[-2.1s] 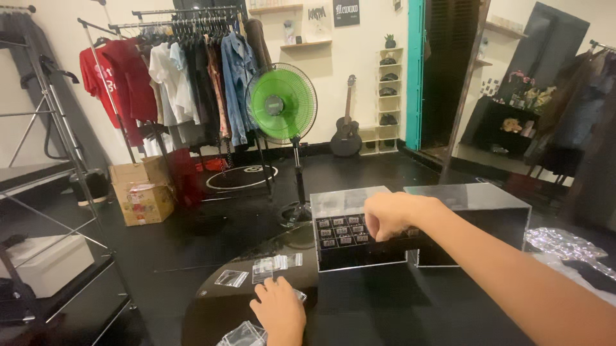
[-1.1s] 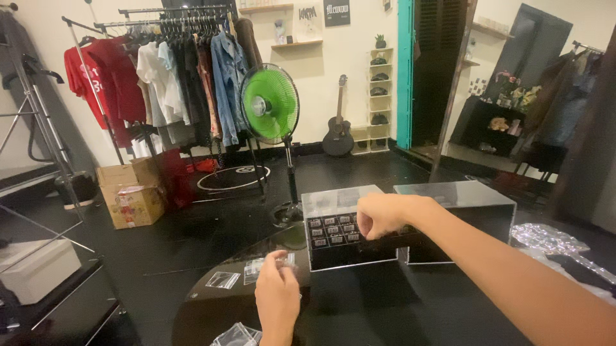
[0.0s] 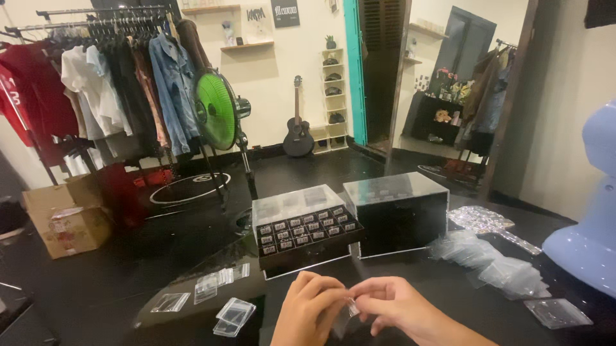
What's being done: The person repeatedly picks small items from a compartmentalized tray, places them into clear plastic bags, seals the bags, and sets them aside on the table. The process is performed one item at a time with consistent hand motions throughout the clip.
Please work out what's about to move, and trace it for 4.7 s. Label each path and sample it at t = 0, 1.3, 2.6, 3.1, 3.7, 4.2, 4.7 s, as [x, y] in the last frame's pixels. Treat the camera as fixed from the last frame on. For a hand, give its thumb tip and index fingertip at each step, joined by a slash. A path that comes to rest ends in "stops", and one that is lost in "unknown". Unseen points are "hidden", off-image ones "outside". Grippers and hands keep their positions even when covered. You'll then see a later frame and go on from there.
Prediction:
left hand: [346, 298]/[352, 296] [360, 321]/[352, 292] [351, 313]/[340, 301] [351, 312]/[342, 299] [350, 313]/[339, 303] [349, 312]/[336, 307] [350, 314]/[335, 310]
right hand: [355, 302]/[346, 299] [352, 306]/[363, 304] [317, 244]/[329, 251] [321, 243]/[330, 250] [336, 229]/[335, 244] [336, 229]/[324, 240] [338, 230]/[322, 241]

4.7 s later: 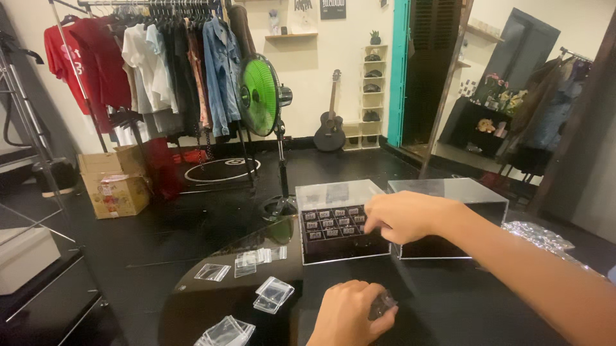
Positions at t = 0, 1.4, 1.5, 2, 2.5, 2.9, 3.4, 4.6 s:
small clear zip bag: [383, 304] [380, 303] [380, 303] [379, 302] [377, 294] [379, 300] [382, 291] [389, 305]
tiny jewelry piece: hidden hidden hidden hidden [383, 253] [385, 291] hidden hidden
left hand: [393, 310]/[377, 304] [391, 309]/[380, 304] [390, 308]/[379, 304] [388, 308]/[379, 306] [387, 299]/[379, 292] [386, 305]/[379, 297] [394, 304]/[376, 285] [387, 302]/[382, 303]
right hand: [389, 225]/[369, 234] [382, 226]/[377, 234] [379, 228]/[377, 234] [381, 226]/[379, 232] [385, 256]/[384, 258] [386, 294]/[389, 303] [392, 289]/[388, 292] [390, 298]/[389, 299]

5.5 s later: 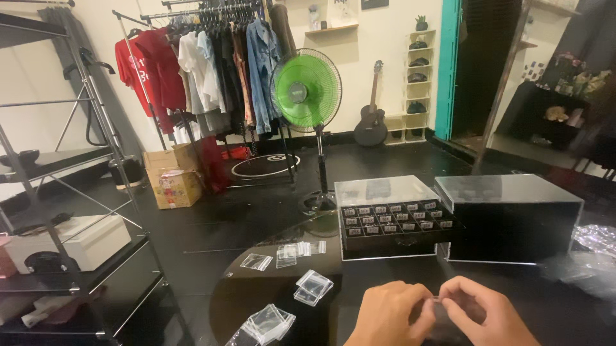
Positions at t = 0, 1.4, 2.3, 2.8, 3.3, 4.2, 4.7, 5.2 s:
small clear zip bag: [436, 311] [438, 308] [441, 313] [441, 311] [468, 286] hidden hidden hidden
left hand: [428, 306]/[428, 305] [427, 303]/[425, 307] [435, 305]/[431, 308] [428, 299]/[426, 303] [432, 303]/[436, 286] [394, 297]/[396, 294] [315, 285]/[299, 282] [304, 273]/[310, 269]
right hand: [444, 300]/[442, 309] [443, 298]/[441, 303] [446, 303]/[448, 309] [451, 296]/[451, 307] [485, 277]/[481, 279] [572, 251]/[565, 245] [490, 285]/[487, 287] [483, 290]/[479, 295]

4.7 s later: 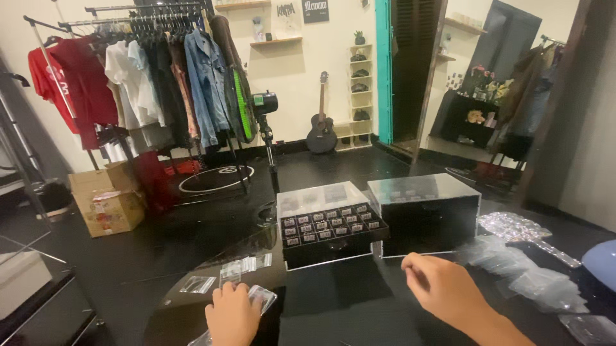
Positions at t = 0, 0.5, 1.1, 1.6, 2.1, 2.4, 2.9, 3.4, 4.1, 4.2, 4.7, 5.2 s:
small clear zip bag: [262, 298] [252, 294] [259, 289] [289, 295] [367, 312] [377, 306] [369, 301] [364, 302] [362, 305] [363, 306] [361, 305] [355, 304]
left hand: [261, 298]/[244, 298] [247, 288]/[253, 283] [256, 280]/[263, 276] [280, 278]/[286, 283] [365, 291]/[369, 293] [361, 306]/[375, 299] [381, 315]/[374, 286] [375, 310]/[368, 290] [371, 309]/[366, 300] [372, 310]/[368, 300] [368, 311]/[365, 298] [359, 309]/[359, 296]
right hand: [411, 275]/[410, 277] [406, 281]/[403, 285] [398, 292]/[393, 294] [385, 291]/[381, 296] [375, 289]/[375, 298] [382, 296]/[383, 300] [382, 303]/[386, 303] [365, 227]/[361, 228] [355, 222]/[343, 233] [357, 223]/[346, 235] [348, 225]/[340, 232] [347, 225]/[345, 234]

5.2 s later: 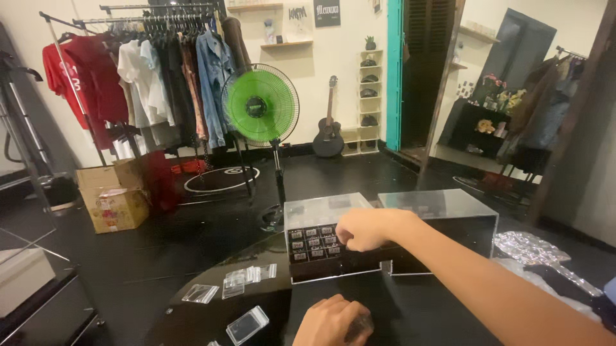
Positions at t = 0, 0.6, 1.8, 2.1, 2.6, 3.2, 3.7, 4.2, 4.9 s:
small clear zip bag: [359, 325] [360, 326] [358, 327] [356, 328] [357, 328] [358, 328] [356, 321] [349, 306] [365, 322]
tiny jewelry piece: hidden hidden hidden hidden hidden hidden [338, 225] [361, 292] hidden
left hand: [363, 329]/[363, 315] [367, 332]/[366, 321] [364, 336]/[362, 321] [359, 337]/[361, 326] [363, 336]/[361, 324] [361, 335]/[361, 328] [366, 329]/[359, 315] [363, 316]/[350, 297] [391, 336]/[368, 316]
right hand: [354, 240]/[351, 249] [350, 242]/[346, 243] [354, 241]/[358, 249] [354, 242]/[356, 248] [346, 232]/[341, 236] [341, 233]/[342, 237] [340, 225]/[342, 228] [364, 291]/[365, 294] [378, 317]/[375, 317]

